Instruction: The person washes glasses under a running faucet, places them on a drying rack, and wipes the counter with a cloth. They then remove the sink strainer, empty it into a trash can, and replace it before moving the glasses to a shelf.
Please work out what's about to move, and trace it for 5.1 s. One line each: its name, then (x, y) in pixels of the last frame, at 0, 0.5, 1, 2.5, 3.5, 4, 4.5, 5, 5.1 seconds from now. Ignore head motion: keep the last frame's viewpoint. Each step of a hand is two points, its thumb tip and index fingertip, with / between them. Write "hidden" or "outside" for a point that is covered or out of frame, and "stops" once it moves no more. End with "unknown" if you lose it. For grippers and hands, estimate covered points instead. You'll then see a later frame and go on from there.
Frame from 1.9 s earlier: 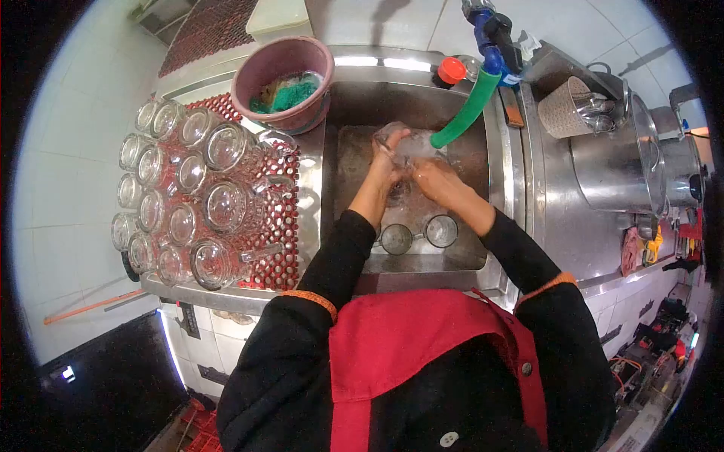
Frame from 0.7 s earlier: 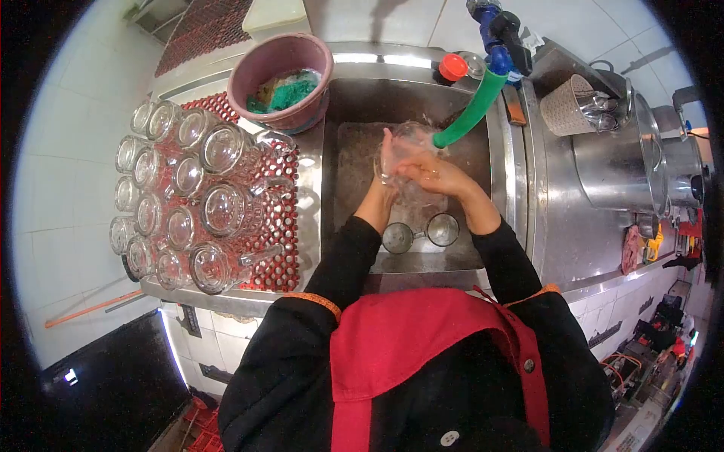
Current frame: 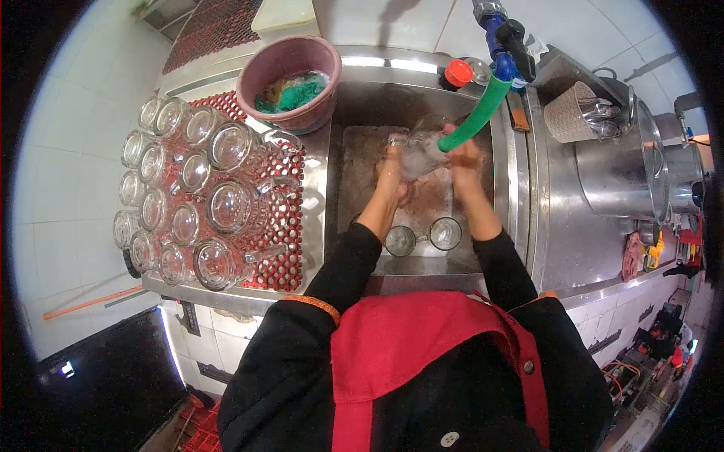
clear glass mug: (423, 151) (422, 166) (414, 163) (137, 82) (214, 86) (208, 83) (202, 80) stops
clear glass mug: hidden (364, 231) (364, 231) (364, 236) (413, 155) (390, 188) (411, 174) (435, 157) (430, 157)
left hand: (391, 141)/(408, 143) (392, 158)/(409, 155) (395, 163)/(376, 150) (117, 80)/(85, 90) (208, 95)/(214, 63) (218, 59)/(228, 3) (389, 182)/(369, 179) (406, 129)/(418, 130) (404, 127)/(412, 128)
right hand: (453, 138)/(453, 124) (457, 144)/(447, 143) (456, 149)/(440, 140) (372, 263)/(348, 223) (416, 172)/(427, 126) (442, 171)/(419, 161) (423, 178)/(432, 145) (438, 172)/(454, 132) (443, 174)/(445, 151)

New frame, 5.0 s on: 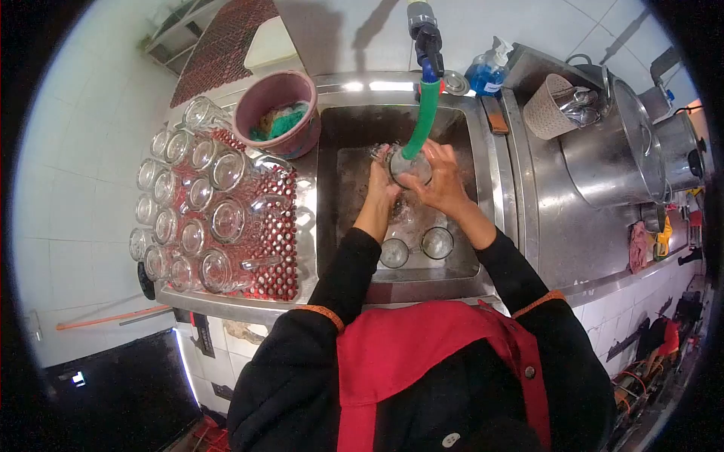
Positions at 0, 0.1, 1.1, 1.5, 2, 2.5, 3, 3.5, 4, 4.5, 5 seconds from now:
clear glass mug: (408, 167) (404, 167) (375, 164) (391, 170) (397, 168) (404, 166) (390, 174) (304, 205) (85, 315) (127, 308) (139, 281)
clear glass mug: (394, 253) (394, 253) (394, 253) (394, 253) (394, 253) (394, 253) (394, 253) (394, 253) (390, 246) (384, 205) (383, 181)
left hand: (383, 145)/(396, 145) (381, 143)/(390, 144) (361, 150)/(375, 149) (358, 146)/(404, 147) (364, 149)/(395, 145) (380, 164)/(407, 166) (370, 171)/(352, 161) (342, 198)/(280, 165) (84, 298)/(60, 318) (127, 302)/(102, 297) (151, 283)/(126, 262)
right hand: (409, 179)/(418, 140) (415, 181)/(414, 159) (400, 165)/(399, 157) (384, 183)/(376, 164) (416, 158)/(413, 144) (427, 142)/(421, 146) (429, 150)/(411, 155) (387, 199)/(384, 198) (391, 261)/(380, 237) (388, 205)/(391, 175) (395, 179)/(397, 147)

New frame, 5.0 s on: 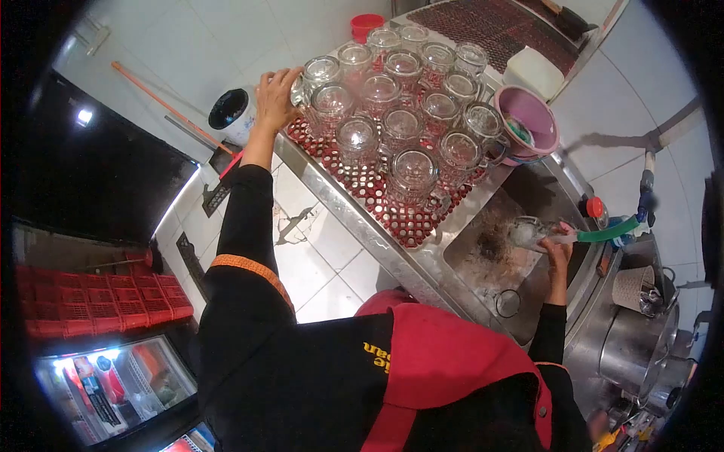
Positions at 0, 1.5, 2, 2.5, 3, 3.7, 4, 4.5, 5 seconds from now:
clear glass mug: (534, 234) (557, 238) (544, 237) (544, 252) (549, 239) (548, 243) (546, 242) (550, 232) (544, 231)
left hand: (297, 109)/(306, 68) (549, 215)/(555, 230) (542, 220)/(539, 217) (550, 212)/(557, 233) (542, 207)/(560, 225) (534, 225)/(535, 233) (537, 225)/(535, 225) (556, 232)/(550, 201) (543, 218)/(532, 203)
right hand: (545, 241)/(560, 224) (553, 241)/(575, 238) (537, 232)/(535, 229) (548, 233)/(547, 222) (572, 240)/(566, 227) (575, 243)/(565, 237) (574, 244)/(568, 238) (557, 244)/(551, 234) (572, 246)/(569, 235)

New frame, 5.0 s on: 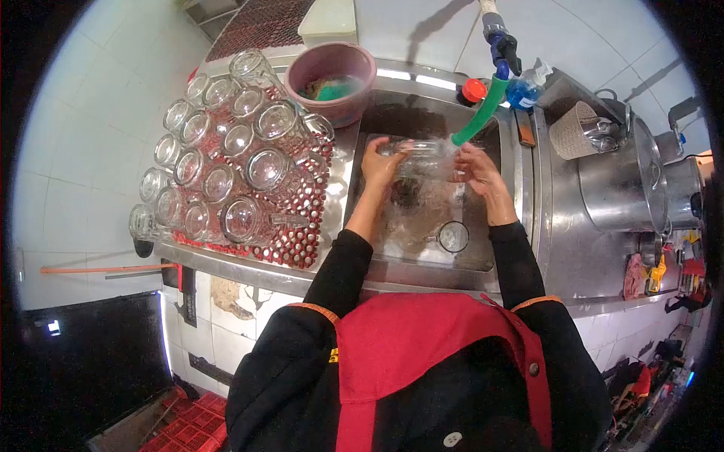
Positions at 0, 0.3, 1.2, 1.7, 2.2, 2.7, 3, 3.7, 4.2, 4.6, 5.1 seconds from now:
clear glass mug: (421, 159) (446, 163) (415, 144) (187, 176) (191, 276) (220, 251) (219, 244) (222, 254) stops
clear glass mug: (452, 236) (452, 236) (452, 236) (444, 236) (431, 193) (422, 174) (414, 171) (420, 173) (445, 155) (446, 157) (446, 146)
round metal sink strainer: (407, 193) (407, 193) (407, 193) (407, 193) (407, 193) (407, 193) (407, 193) hidden hidden hidden (406, 220)
left hand: (410, 149)/(393, 141) (421, 151)/(428, 153) (428, 151)/(396, 111) (170, 187)/(125, 174) (193, 283)/(148, 265) (237, 257)/(207, 235) (245, 255)/(213, 225) (387, 209)/(371, 185) (421, 131)/(437, 134) (422, 127)/(432, 132) (428, 116)/(435, 124)
right hand: (463, 152)/(453, 142) (476, 138)/(470, 136) (440, 166)/(434, 156) (440, 254)/(446, 217) (433, 199)/(444, 169) (446, 166)/(444, 143) (458, 162)/(439, 157) (421, 174)/(433, 144) (459, 151)/(468, 136) (401, 210)/(399, 194) (403, 220)/(406, 211)

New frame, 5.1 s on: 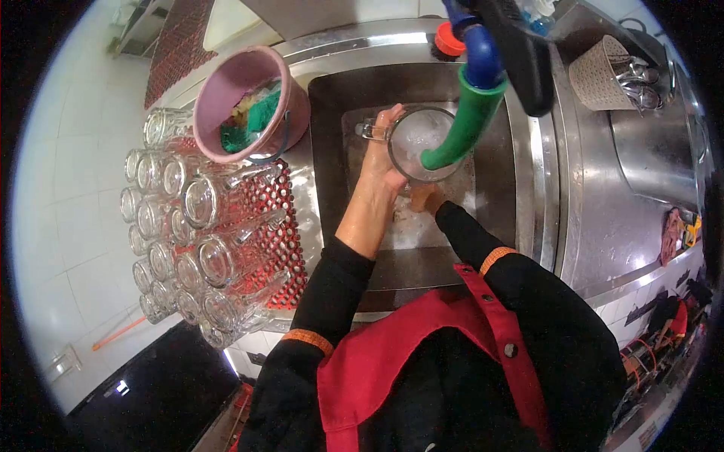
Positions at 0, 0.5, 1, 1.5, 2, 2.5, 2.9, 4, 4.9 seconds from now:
clear glass mug: (425, 144) (434, 142) (430, 155) (428, 175) (435, 189) (432, 207) (421, 195) (416, 216) (400, 198)
round metal sink strainer: (412, 201) (406, 190) (422, 168) (438, 146) (454, 125) stops
left hand: (388, 108)/(404, 111) (388, 104)/(410, 110) (387, 123)/(400, 126) (393, 141)/(409, 141) (392, 142)/(403, 142) (398, 132)/(424, 128) (392, 133)/(414, 132) (385, 147)/(395, 145) (389, 135)/(402, 133)
right hand: (408, 202)/(410, 189) (408, 190)/(411, 185) (435, 144)/(435, 138) (460, 137)/(460, 135) (408, 171)/(403, 161) (415, 153)/(407, 131) (434, 167)/(432, 144) (432, 180)/(431, 168) (437, 176)/(431, 162)

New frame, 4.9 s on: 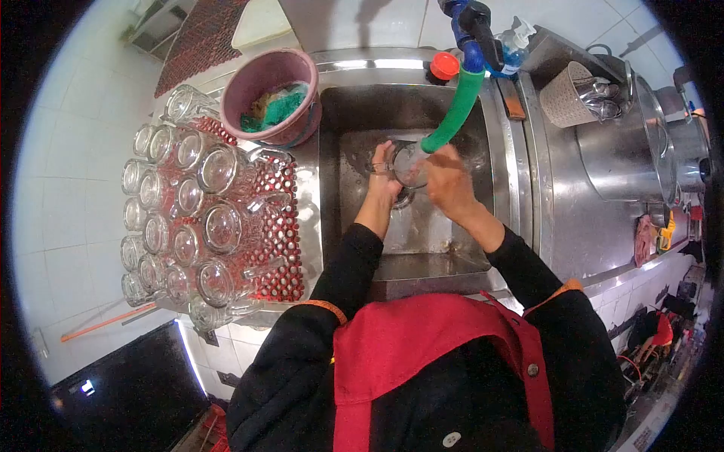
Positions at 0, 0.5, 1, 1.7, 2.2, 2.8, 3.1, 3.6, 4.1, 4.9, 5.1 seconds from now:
clear glass mug: (407, 165) (398, 156) (394, 159) (411, 160) (423, 155) (412, 168) (403, 168) (429, 196) (387, 260) (329, 332) (313, 347)
black faucet valve handle: (484, 37) (484, 37) (484, 37) (484, 37) (484, 37) (484, 37) (484, 37) (484, 37) (484, 37) (492, 13) (476, 4)
left hand: (387, 141)/(397, 142) (385, 136)/(395, 138) (378, 141)/(392, 146) (384, 138)/(410, 131) (400, 150)/(422, 159) (384, 159)/(401, 160) (379, 159)/(375, 152) (428, 201)/(392, 174) (414, 254)/(362, 231) (342, 327)/(310, 309) (328, 340)/(295, 324)
right hand: (428, 170)/(423, 159) (395, 156)/(394, 159) (407, 160)/(408, 145) (442, 144)/(422, 129) (446, 130)/(446, 123) (449, 145)/(438, 140) (455, 152)/(438, 146) (430, 200)/(421, 186) (444, 157)/(443, 153) (514, 28)/outside (514, 7)/outside

